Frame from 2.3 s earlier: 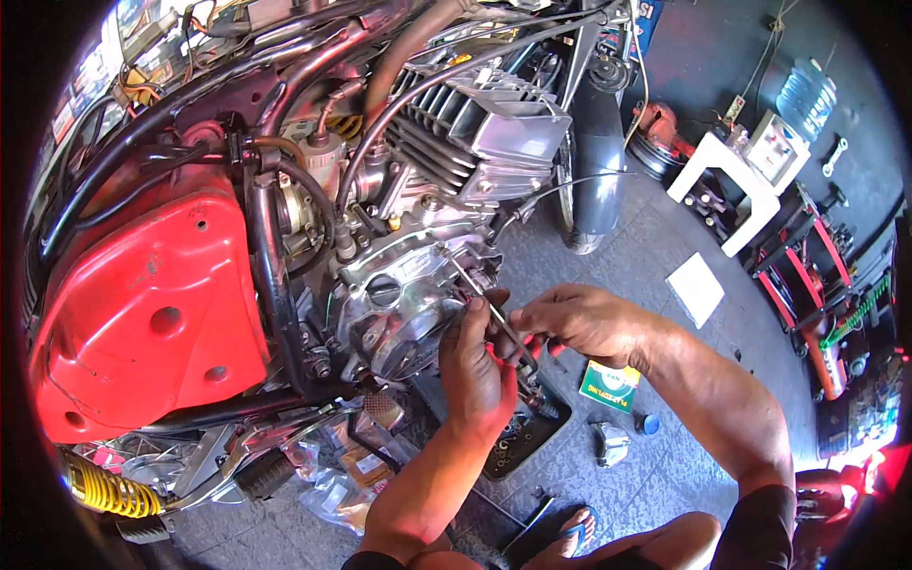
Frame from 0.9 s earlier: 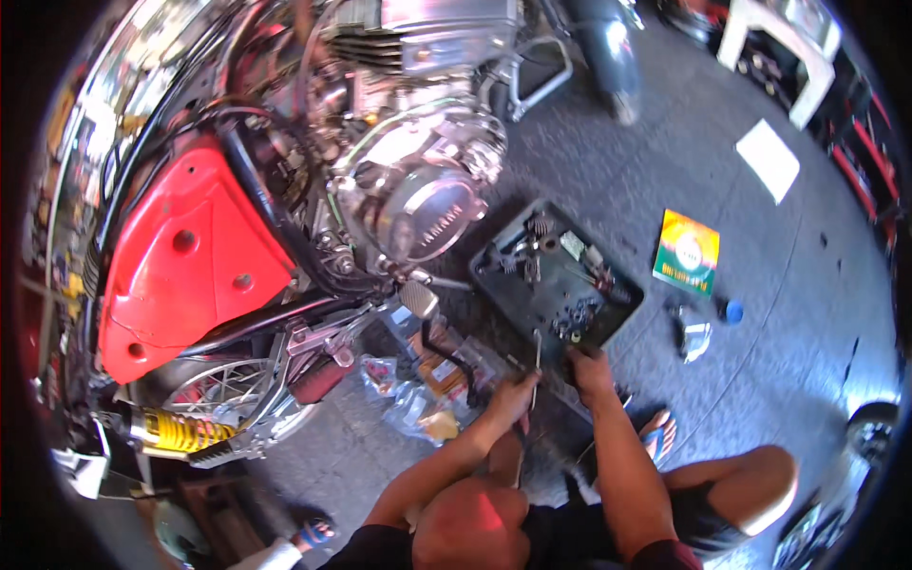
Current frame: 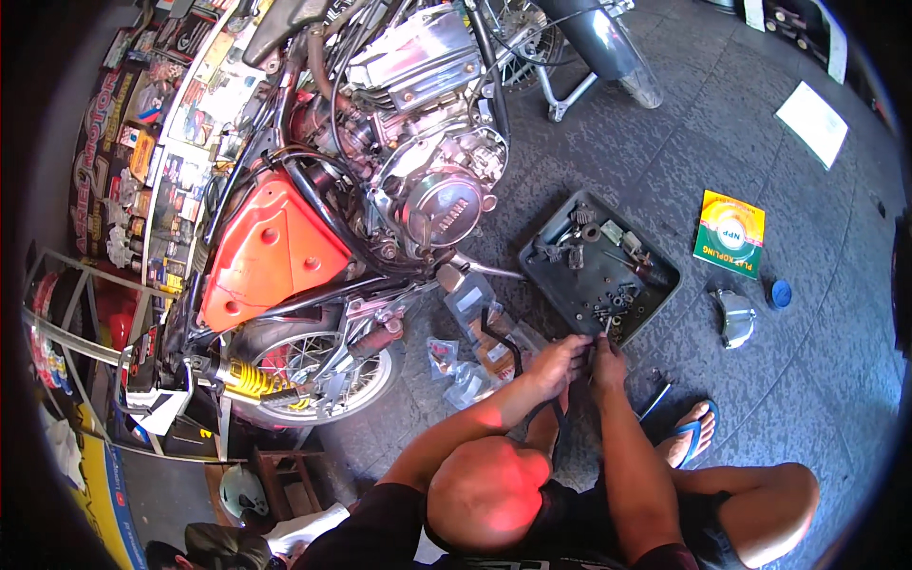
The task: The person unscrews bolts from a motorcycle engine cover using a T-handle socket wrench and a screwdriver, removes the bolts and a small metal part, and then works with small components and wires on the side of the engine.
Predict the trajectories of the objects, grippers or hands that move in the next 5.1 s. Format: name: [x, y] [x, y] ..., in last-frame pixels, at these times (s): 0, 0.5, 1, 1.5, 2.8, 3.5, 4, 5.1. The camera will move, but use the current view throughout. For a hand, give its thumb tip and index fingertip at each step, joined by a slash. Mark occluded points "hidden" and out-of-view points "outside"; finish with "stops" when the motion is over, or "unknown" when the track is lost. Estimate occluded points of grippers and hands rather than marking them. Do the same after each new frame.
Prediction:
small T-handle socket wrench: [598, 339] [618, 331] [639, 345] [673, 334] [661, 357] stops
small metal engine part with thin hoses (oil pump): hidden hidden hidden hidden [660, 306] [610, 302] [553, 261] [326, 141]
left hand: [579, 336]/[591, 340] [539, 329]/[560, 336] [515, 335]/[537, 339] [507, 353]/[527, 355] [431, 324]/[443, 325] [263, 190]/[252, 168] [278, 171]/[260, 166] [296, 169]/[279, 162]
right hand: [602, 333]/[590, 340] [637, 315]/[612, 315] [652, 323]/[640, 323] [675, 347]/[682, 336] [649, 305]/[660, 296] [599, 302]/[602, 294] [544, 267]/[543, 259] [333, 157]/[326, 141]

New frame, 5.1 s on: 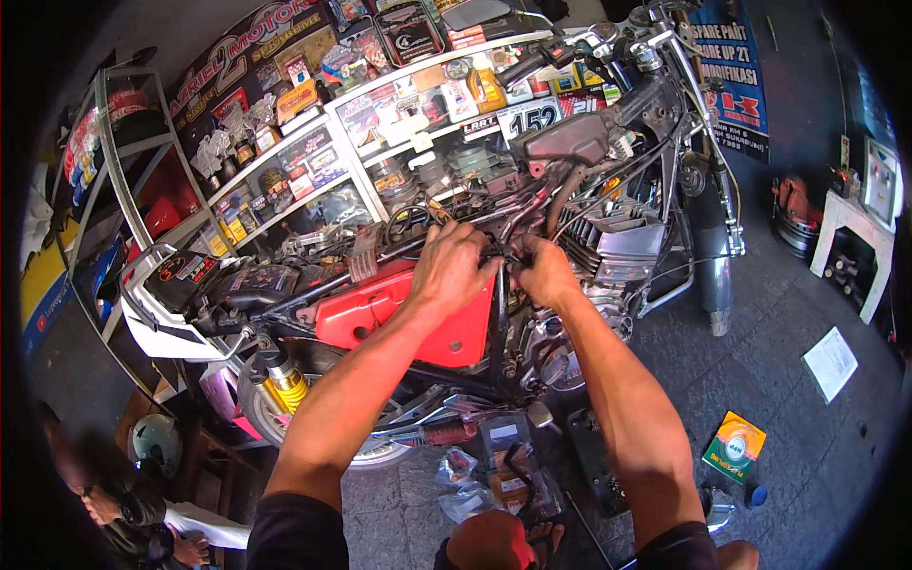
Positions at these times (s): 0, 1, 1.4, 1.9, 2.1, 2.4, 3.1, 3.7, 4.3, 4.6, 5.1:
small metal engine part with thin hoses (oil pump): [519, 255] [559, 251] [569, 276] [587, 280] [602, 278] [612, 290] [603, 317] [604, 325] [600, 324] [603, 334] [609, 333]
left hand: [496, 264]/[482, 246] [553, 253]/[538, 195] [532, 270]/[544, 240] [585, 297]/[589, 294] [591, 294]/[598, 279] [591, 299]/[598, 280] [597, 316]/[593, 299] [596, 330]/[598, 314] [596, 327]/[595, 312] [600, 323]/[596, 309] [603, 329]/[599, 318]
right hand: [518, 272]/[516, 254] [553, 267]/[558, 251] [569, 297]/[581, 283] [599, 303]/[593, 287] [626, 282]/[615, 284] [629, 291]/[630, 303] [613, 332]/[612, 325] [611, 333]/[610, 330] [601, 334]/[607, 337] [608, 334]/[608, 337] [615, 336]/[618, 335]

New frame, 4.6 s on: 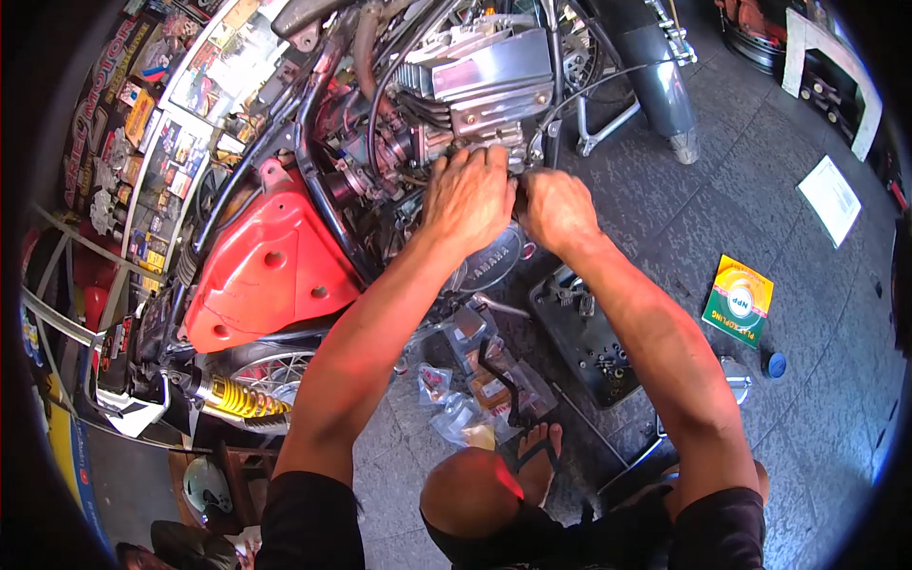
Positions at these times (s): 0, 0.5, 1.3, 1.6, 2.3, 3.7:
left hand: [506, 185]/[494, 168] [512, 192]/[501, 179] [513, 191]/[498, 180] [516, 188]/[505, 177] [505, 186]/[494, 179] [490, 208]/[483, 200]

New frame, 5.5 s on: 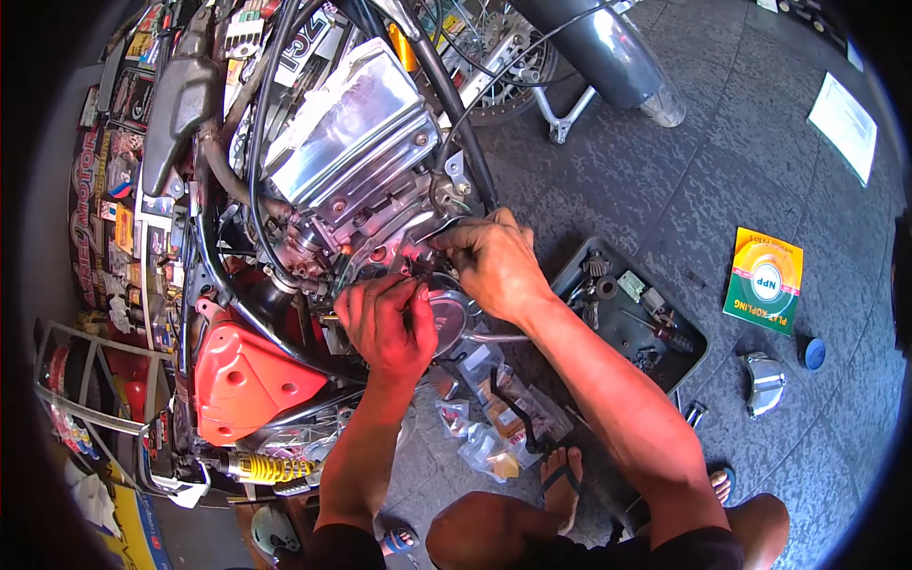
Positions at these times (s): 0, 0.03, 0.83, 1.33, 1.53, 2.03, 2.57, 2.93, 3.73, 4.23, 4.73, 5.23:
small metal engine part with thin hoses (oil pump): [425, 262] [424, 263] [431, 259] [438, 259] [438, 262] [444, 256] [443, 262] [446, 257] [447, 257] [427, 255] [426, 250] [418, 254]
left hand: [423, 288]/[410, 284] [423, 288]/[410, 284] [413, 274]/[411, 257] [419, 269]/[422, 249] [420, 273]/[423, 249] [426, 268]/[432, 243] [423, 273]/[432, 242] [425, 272]/[435, 241] [424, 266]/[437, 236] [400, 274]/[393, 256] [398, 259]/[409, 241] [385, 262]/[378, 240]
right hand: [460, 256]/[438, 245] [460, 256]/[438, 246] [449, 250]/[448, 247] [451, 252]/[447, 244] [456, 260]/[438, 244] [454, 246]/[438, 244] [460, 257]/[435, 247] [455, 246]/[438, 242] [464, 245]/[441, 243] [458, 264]/[453, 236] [437, 265]/[442, 239] [433, 261]/[443, 244]

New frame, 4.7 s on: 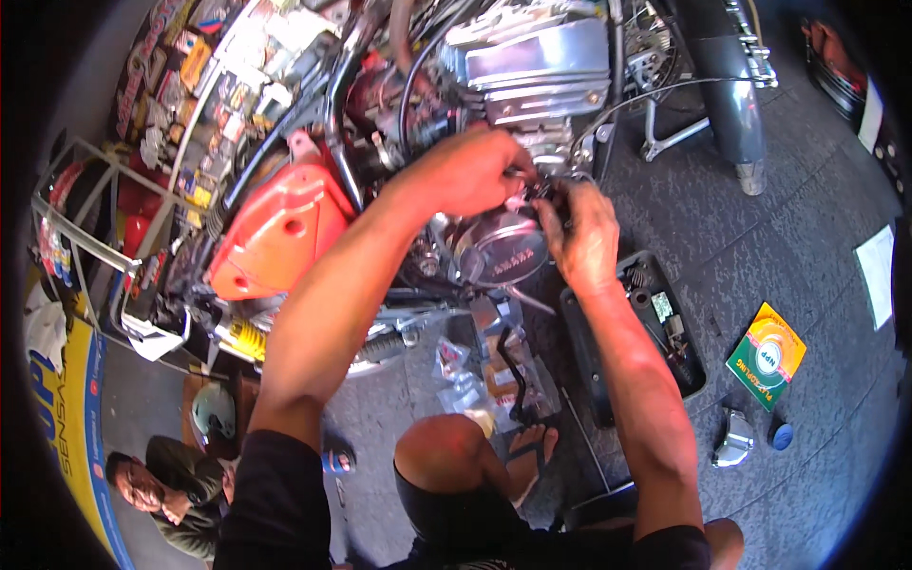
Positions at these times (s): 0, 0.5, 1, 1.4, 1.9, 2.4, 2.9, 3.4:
small metal engine part with thin hoses (oil pump): [537, 190] [531, 188] [538, 185] [476, 174] [481, 178] [493, 177] stops
left hand: [512, 185]/[524, 175] [500, 181]/[502, 160] [443, 194]/[414, 179] [459, 193]/[442, 181] [471, 194]/[457, 178] [486, 196]/[458, 178] [484, 196]/[457, 178] [486, 194]/[456, 169]
right hand: [540, 207]/[554, 186] [541, 201]/[554, 191] [539, 185]/[554, 172] [477, 170]/[477, 158] [481, 153]/[480, 144] [506, 164]/[504, 157] [510, 166]/[508, 158] [488, 162]/[489, 158]

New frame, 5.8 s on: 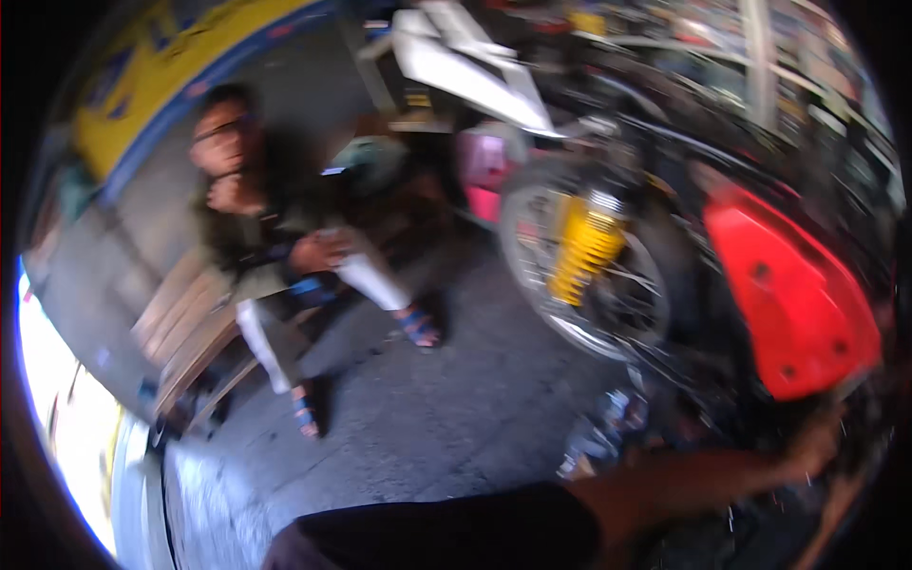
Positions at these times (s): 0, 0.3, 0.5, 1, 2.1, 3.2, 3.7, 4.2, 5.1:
small metal engine part with thin hoses (oil pump): hidden [846, 436] [839, 450] [844, 443] [836, 472] hidden [845, 489] [839, 486] [833, 505]
left hand: [829, 431]/[837, 413] [835, 425]/[843, 406] [831, 432]/[839, 415] [832, 433]/[844, 417] [830, 430]/[838, 399] [840, 436]/[847, 417] [842, 438]/[849, 420] [839, 433]/[848, 414] [845, 446]/[861, 433]

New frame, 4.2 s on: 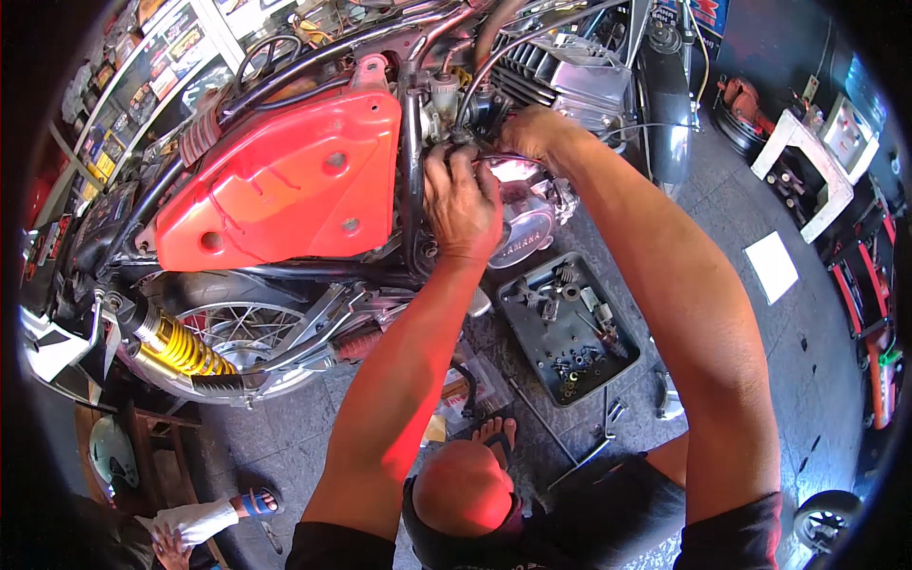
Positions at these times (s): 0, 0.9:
small metal engine part with thin hoses (oil pump): [553, 177] [576, 186]
left hand: [486, 167]/[473, 149] [507, 162]/[507, 136]
right hand: [505, 156]/[507, 153] [592, 251]/[595, 251]

